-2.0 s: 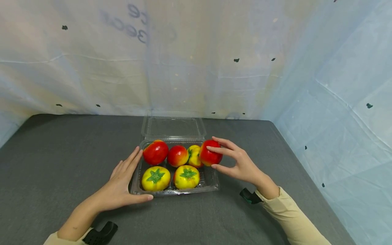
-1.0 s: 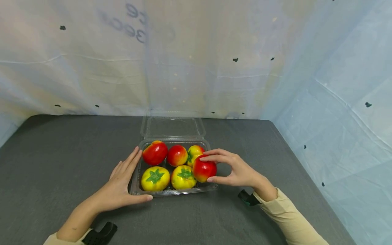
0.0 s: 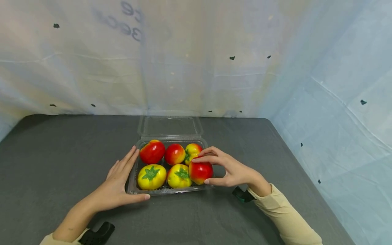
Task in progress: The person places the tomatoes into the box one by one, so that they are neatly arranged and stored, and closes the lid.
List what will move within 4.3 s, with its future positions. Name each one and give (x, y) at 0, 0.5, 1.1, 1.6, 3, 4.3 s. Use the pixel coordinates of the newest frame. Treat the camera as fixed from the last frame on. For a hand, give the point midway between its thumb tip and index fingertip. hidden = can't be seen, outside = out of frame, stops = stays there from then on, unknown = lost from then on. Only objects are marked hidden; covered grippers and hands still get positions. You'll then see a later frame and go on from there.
right hand: (197, 174) (199, 174) (198, 175) (201, 163) (201, 138) (198, 127)

